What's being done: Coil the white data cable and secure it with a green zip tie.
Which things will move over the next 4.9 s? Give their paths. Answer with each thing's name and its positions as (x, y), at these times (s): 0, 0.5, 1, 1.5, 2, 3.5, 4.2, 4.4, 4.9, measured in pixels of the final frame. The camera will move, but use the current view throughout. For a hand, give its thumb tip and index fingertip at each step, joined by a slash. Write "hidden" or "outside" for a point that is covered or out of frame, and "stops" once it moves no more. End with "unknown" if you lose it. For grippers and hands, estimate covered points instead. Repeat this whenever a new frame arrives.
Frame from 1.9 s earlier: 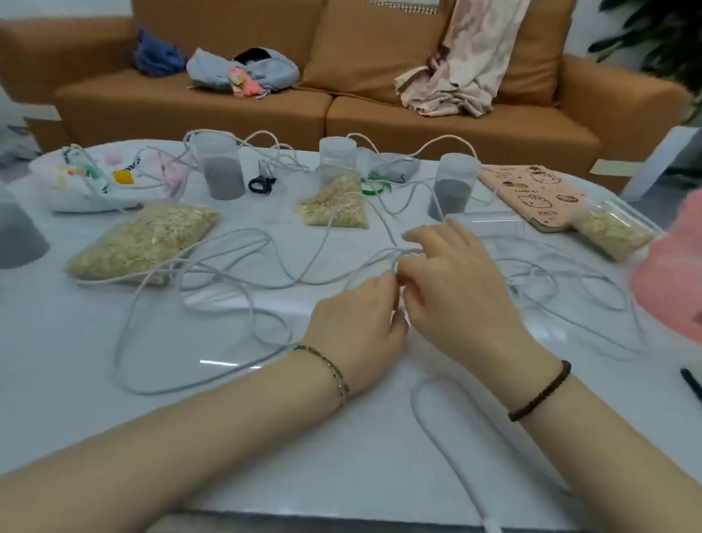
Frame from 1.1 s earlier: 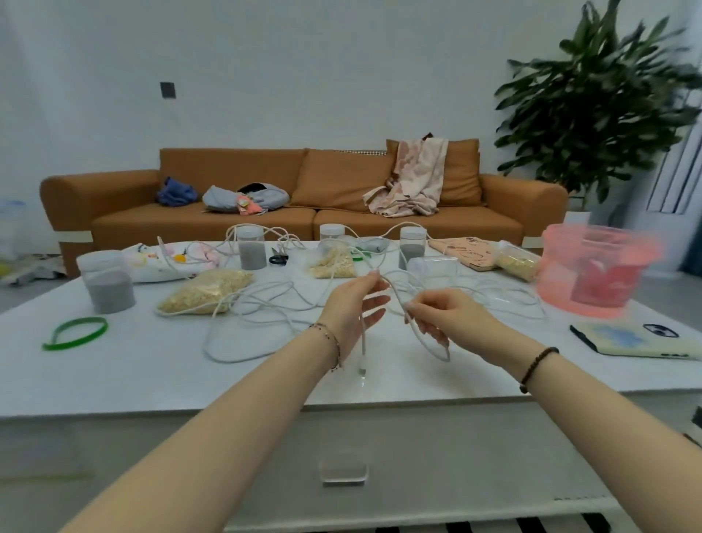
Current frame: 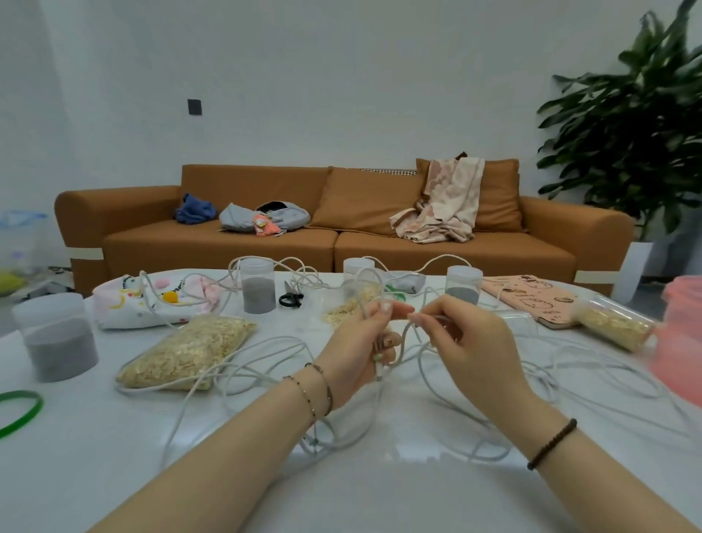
white data cable: (399, 341) (381, 330) (383, 308) (374, 301) (356, 303) (350, 337) (356, 339) (353, 326) (337, 301)
left hand: (391, 306)/(411, 314) (386, 312)/(386, 332) (375, 276)/(365, 315) (402, 297)/(408, 292) (381, 290)/(390, 305) (382, 318)/(407, 337) (396, 328)/(371, 353) (385, 302)/(366, 336) (366, 293)/(351, 321)
right hand: (414, 316)/(421, 328) (436, 321)/(436, 331) (439, 326)/(433, 309) (437, 334)/(421, 317) (417, 343)/(417, 343) (403, 356)/(422, 363) (438, 339)/(454, 353) (448, 332)/(454, 349) (422, 338)/(434, 357)

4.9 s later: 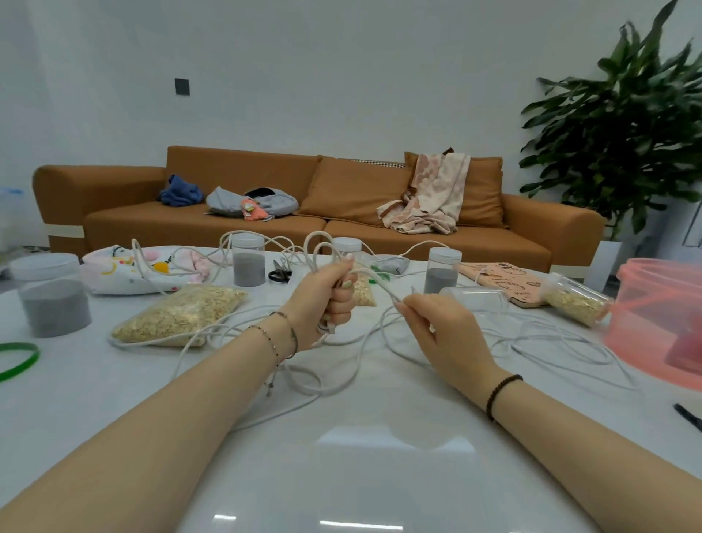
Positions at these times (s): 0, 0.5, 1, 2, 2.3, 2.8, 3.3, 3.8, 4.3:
white data cable: (327, 266) (301, 248) (339, 267) (274, 246) (287, 236) (362, 289) (366, 298) (339, 255) (263, 234)
left hand: (353, 260)/(339, 283) (327, 225)/(323, 261) (388, 262)/(400, 263) (289, 209)/(290, 243) (320, 221)/(302, 249) (380, 337)/(360, 317) (396, 321)/(369, 323) (339, 234)/(349, 261) (225, 207)/(267, 233)
right hand: (403, 300)/(413, 319) (399, 277)/(394, 285) (387, 272)/(382, 280) (374, 291)/(370, 298) (378, 284)/(372, 296) (373, 283)/(369, 235) (383, 285)/(376, 279) (382, 269)/(381, 251) (373, 291)/(377, 311)

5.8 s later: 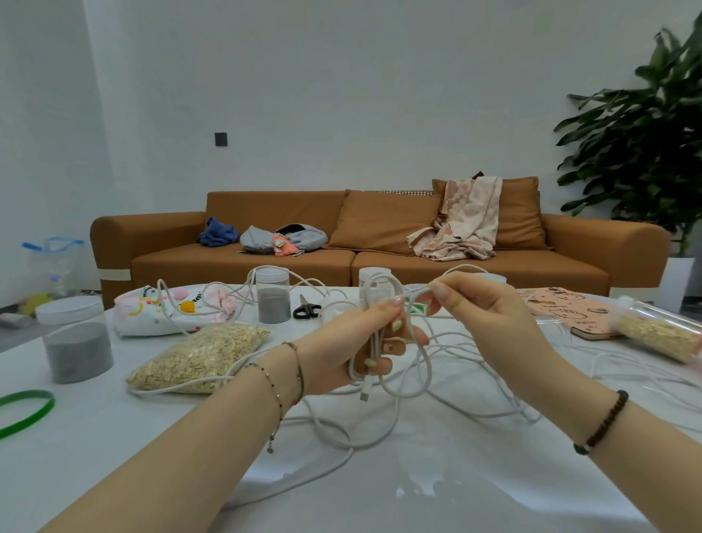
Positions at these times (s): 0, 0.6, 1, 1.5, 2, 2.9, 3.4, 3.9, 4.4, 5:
white data cable: (384, 330) (388, 320) (398, 326) (390, 307) (283, 263) (361, 298) (386, 316) (377, 294) (351, 280) (330, 280)
left hand: (405, 296)/(415, 320) (412, 296)/(409, 321) (435, 343)/(406, 348) (417, 299)/(394, 334) (284, 234)/(290, 255) (384, 296)/(369, 318) (413, 322)/(392, 344) (394, 269)/(422, 285) (381, 262)/(385, 282) (338, 247)/(352, 267)
right hand: (432, 285)/(421, 302) (455, 265)/(439, 280) (447, 274)/(434, 292) (424, 289)/(434, 309) (441, 280)/(468, 305) (453, 281)/(439, 284) (448, 284)/(438, 256) (431, 299)/(440, 333) (413, 315)/(419, 347) (401, 335)/(407, 352)

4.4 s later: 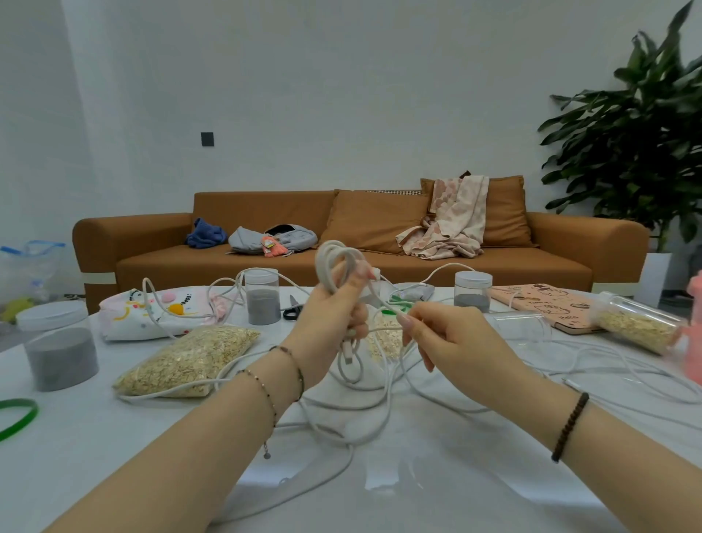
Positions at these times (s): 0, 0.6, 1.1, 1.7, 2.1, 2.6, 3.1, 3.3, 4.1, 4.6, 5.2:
white data cable: (340, 280) (319, 281) (287, 280) (363, 329) (369, 317) (379, 329) (375, 318) (345, 286) (355, 297) (299, 277) (238, 263)
left hand: (369, 262)/(373, 281) (327, 248)/(340, 268) (294, 247)/(305, 264) (393, 309)/(393, 328) (398, 310)/(389, 333) (420, 348)/(386, 349) (409, 313)/(385, 337) (376, 265)/(367, 293) (401, 282)/(390, 297) (305, 246)/(319, 270) (248, 233)/(272, 271)
right hand: (401, 314)/(407, 345) (390, 334)/(396, 350) (393, 333)/(401, 349) (388, 334)/(409, 336) (392, 323)/(427, 327) (407, 297)/(428, 307) (433, 270)/(455, 320) (476, 248)/(472, 286) (398, 317)/(408, 348) (384, 333)/(397, 358) (378, 374)/(392, 384)

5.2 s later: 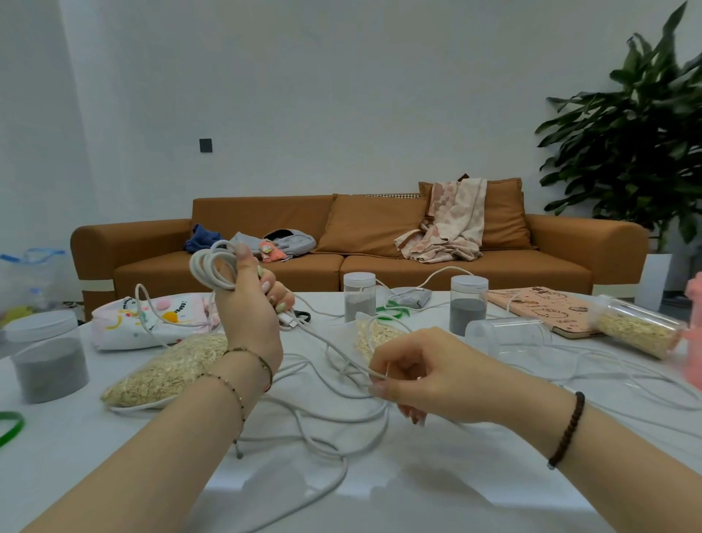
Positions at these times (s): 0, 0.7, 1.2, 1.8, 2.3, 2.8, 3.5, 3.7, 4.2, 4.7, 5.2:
white data cable: (225, 273) (259, 283) (323, 298) (287, 283) (282, 288) (357, 340) (363, 327) (286, 285) (313, 295) (326, 303) (301, 295)
left hand: (237, 241)/(261, 279) (283, 255)/(291, 284) (353, 274)/(346, 306) (306, 248)/(319, 279) (301, 254)/(309, 283) (404, 357)/(387, 355) (384, 354)/(389, 357) (319, 286)/(318, 286) (358, 278)/(356, 297) (374, 296)/(354, 305) (308, 261)/(318, 282)
right hand: (369, 384)/(383, 395) (422, 289)/(423, 319) (460, 246)/(450, 236) (368, 368)/(359, 345) (397, 330)/(399, 335) (403, 344)/(411, 347) (391, 337)/(440, 345) (402, 313)/(445, 332) (412, 303)/(389, 300) (382, 353)/(352, 352) (365, 364)/(385, 383)

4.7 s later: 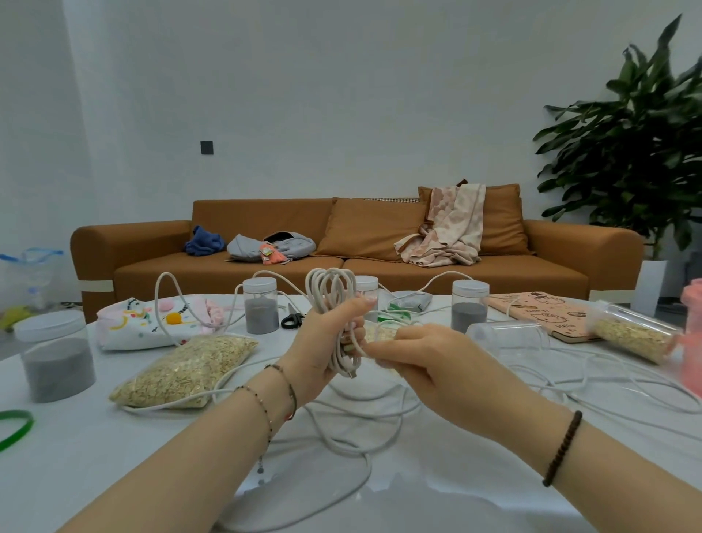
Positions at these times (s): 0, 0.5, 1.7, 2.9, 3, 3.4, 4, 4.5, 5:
white data cable: (335, 306) (310, 297) (351, 325) (290, 286) (292, 292) (272, 279) (341, 308) (327, 305) (312, 304)
left hand: (381, 299)/(361, 308) (315, 265)/(326, 285) (380, 291)/(387, 317) (324, 272)/(330, 288) (325, 276)/(333, 292) (305, 247)/(317, 264) (379, 292)/(393, 299) (357, 279)/(367, 297) (330, 268)/(346, 282)
right hand: (389, 355)/(359, 354) (373, 365)/(391, 384) (399, 322)/(408, 335) (410, 326)/(419, 320) (422, 310)/(424, 323) (432, 310)/(452, 335) (417, 306)/(414, 293) (399, 321)/(405, 335) (407, 332)/(413, 352)

